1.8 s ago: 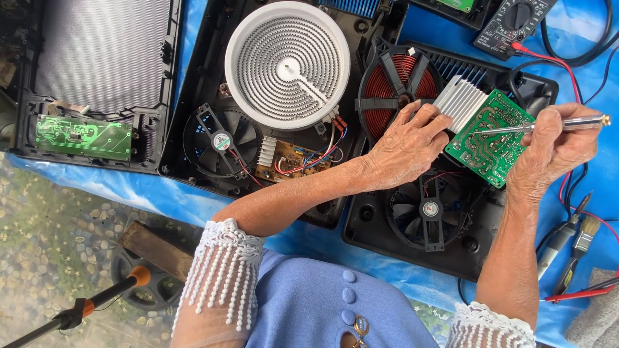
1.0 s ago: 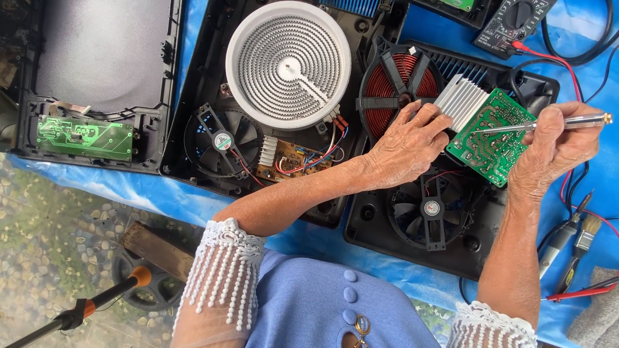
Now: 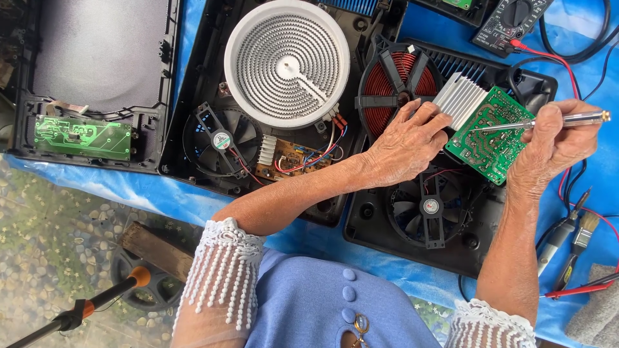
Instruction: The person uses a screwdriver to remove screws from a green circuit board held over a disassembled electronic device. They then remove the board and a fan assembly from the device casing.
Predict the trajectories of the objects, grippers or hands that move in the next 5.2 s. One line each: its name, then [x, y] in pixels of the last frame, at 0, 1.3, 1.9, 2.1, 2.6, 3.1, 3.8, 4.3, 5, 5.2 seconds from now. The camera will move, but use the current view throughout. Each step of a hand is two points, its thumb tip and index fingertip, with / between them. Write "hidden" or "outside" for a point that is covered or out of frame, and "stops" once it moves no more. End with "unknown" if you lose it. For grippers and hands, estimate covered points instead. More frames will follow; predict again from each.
clear-handled screwdriver: [540, 124] [543, 123] [561, 126] [558, 126] [560, 126] [563, 125] stops
green circuit board with heatsink: [485, 130] [490, 130] [504, 133] [502, 132] [498, 138] stops
left hand: [434, 146]/[435, 139] [431, 142]/[435, 138] [475, 129]/[478, 124] [476, 118]/[479, 115] [483, 119]/[499, 107] [498, 118]/[509, 117] [490, 119]/[499, 115] [487, 120]/[498, 116] [485, 115]/[500, 111] [483, 113]/[500, 106]
right hand: [549, 108]/[552, 113] [555, 108]/[550, 115] [569, 111]/[556, 117] [567, 110]/[555, 117] [569, 108]/[560, 119] [567, 106]/[560, 118] [573, 108]/[562, 119] [576, 110]/[568, 121] [578, 111]/[572, 119] [574, 108]/[565, 120]

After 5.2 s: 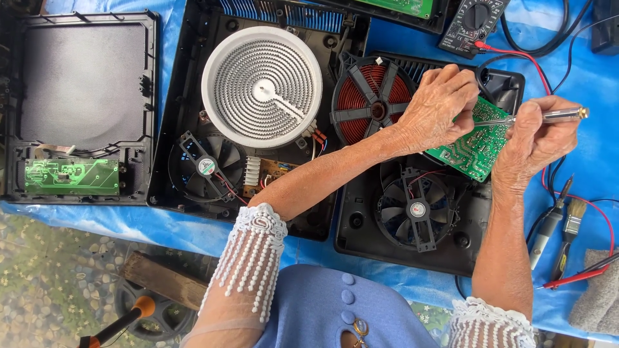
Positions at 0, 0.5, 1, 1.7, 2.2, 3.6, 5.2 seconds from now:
clear-handled screwdriver: [530, 118] [545, 122] [552, 121] [551, 120] outside [560, 153] hidden
left hand: [452, 113]/[466, 105] [457, 107]/[463, 105] [456, 109]/[462, 108] [453, 110]/[466, 112] [487, 106]/[508, 107] [474, 107]/[496, 109] unknown
right hand: [533, 102]/[529, 113] [550, 105]/[540, 111] [555, 107]/[544, 113] [549, 105]/[541, 111] outside/[618, 115] [552, 150]/[544, 143] [511, 227]/[508, 213]

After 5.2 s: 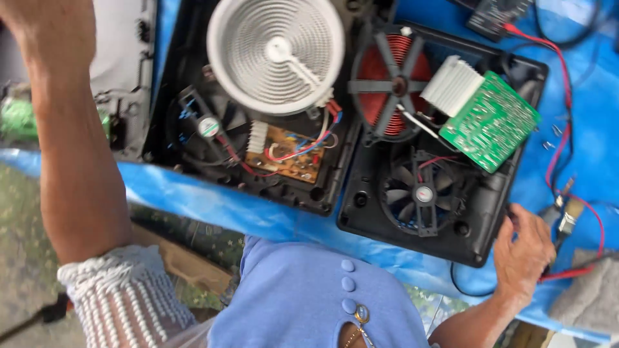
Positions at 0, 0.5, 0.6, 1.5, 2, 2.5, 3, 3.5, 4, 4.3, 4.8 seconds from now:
green circuit board with heatsink: [483, 115] [483, 115] [483, 115] [483, 115] [483, 115] [488, 123] [488, 155] [460, 179] [490, 162] [493, 146] [509, 151]
right hand: [514, 220]/[513, 205] [513, 225]/[512, 212] [514, 227]/[512, 213] [397, 338]/[379, 309] [519, 167]/[581, 127] [488, 161]/[546, 108] [522, 163]/[541, 158] [505, 204]/[506, 198] [497, 157]/[506, 154] [504, 144]/[518, 139] [531, 152]/[544, 141]

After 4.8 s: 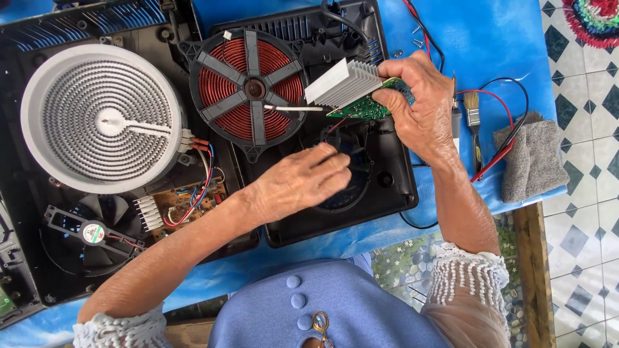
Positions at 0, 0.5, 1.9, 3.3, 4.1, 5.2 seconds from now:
green circuit board with heatsink: [362, 94] [354, 92] [334, 111] [321, 111] [339, 111] [322, 106]
black cooling fan with bracket: [337, 164] [286, 126] [337, 82] [311, 68] [296, 91] [317, 59]
copper induction coil: [254, 89] [254, 89] [347, 0] [300, 24] [286, 20] [320, 4]
left hand: [330, 168]/[342, 171] [269, 124]/[255, 119] [305, 14]/[314, 28] [312, 67]/[287, 52] [264, 33]/outside unknown
right hand: [373, 87]/[379, 71] [367, 87]/[374, 70] [329, 118]/[334, 129] [321, 66]/[317, 61] [289, 102]/[294, 80] [325, 65]/[342, 49]

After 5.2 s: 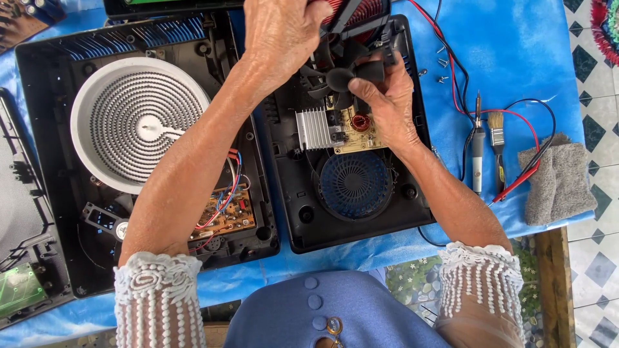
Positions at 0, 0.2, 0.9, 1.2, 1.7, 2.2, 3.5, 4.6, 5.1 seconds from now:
black cooling fan with bracket: [343, 77] [339, 87] [311, 100] [299, 106] [279, 116] [271, 94] [293, 72] [330, 45] [330, 45]
copper induction coil: [346, 25] [350, 23] [390, 41] [402, 46] [344, 95] [353, 107] [345, 124] [343, 115] [343, 112]
right hand: [351, 83]/[367, 68] [341, 102]/[360, 89] [398, 76]/[430, 38] [437, 56]/[408, 19] [400, 92]/[392, 54] [400, 120]/[400, 73] [391, 127]/[391, 79] [403, 120]/[400, 93] [392, 106]/[390, 76]

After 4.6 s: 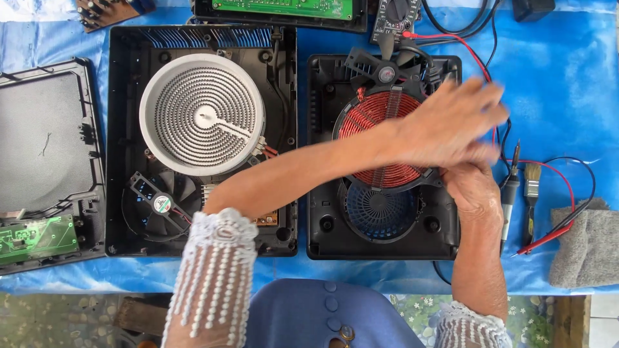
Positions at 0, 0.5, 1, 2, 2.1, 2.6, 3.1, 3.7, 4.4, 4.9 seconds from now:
black cooling fan with bracket: [386, 72] [386, 72] [406, 69] [451, 60] [452, 66] [463, 70] [398, 59] [381, 37] [383, 35] [428, 82]
copper induction coil: [385, 137] [388, 134] [390, 135] [376, 132] [375, 130] [378, 120] [375, 115] [374, 123] stops
left hand: [497, 154]/[495, 118] [390, 170]/[420, 148] [408, 171]/[429, 163] [388, 167]/[409, 161] [387, 159]/[410, 154] [374, 142]/[404, 132] [371, 131]/[398, 120] [378, 148]/[398, 140] [372, 149]/[397, 143] [381, 151]/[399, 141]
right hand: [443, 153]/[445, 127] [437, 138]/[440, 110] unknown

